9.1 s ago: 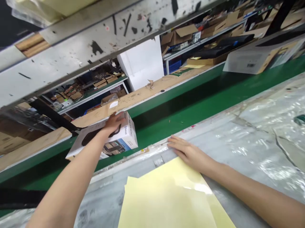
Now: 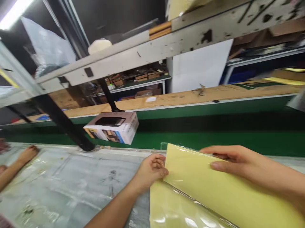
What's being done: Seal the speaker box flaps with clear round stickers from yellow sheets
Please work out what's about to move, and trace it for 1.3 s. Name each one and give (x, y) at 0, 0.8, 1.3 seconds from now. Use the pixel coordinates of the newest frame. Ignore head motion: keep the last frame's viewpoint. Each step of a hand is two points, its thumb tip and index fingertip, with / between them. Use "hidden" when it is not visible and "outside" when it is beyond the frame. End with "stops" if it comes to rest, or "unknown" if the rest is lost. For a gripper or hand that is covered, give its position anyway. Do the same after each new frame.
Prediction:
yellow sticker sheets in clear plastic sleeve: (219, 189) (182, 190) (188, 201)
left hand: (169, 166)/(164, 159) (169, 165)/(168, 158) (181, 183)/(182, 164)
right hand: (207, 160)/(198, 158) (192, 160)/(194, 148) (192, 152)/(187, 156)

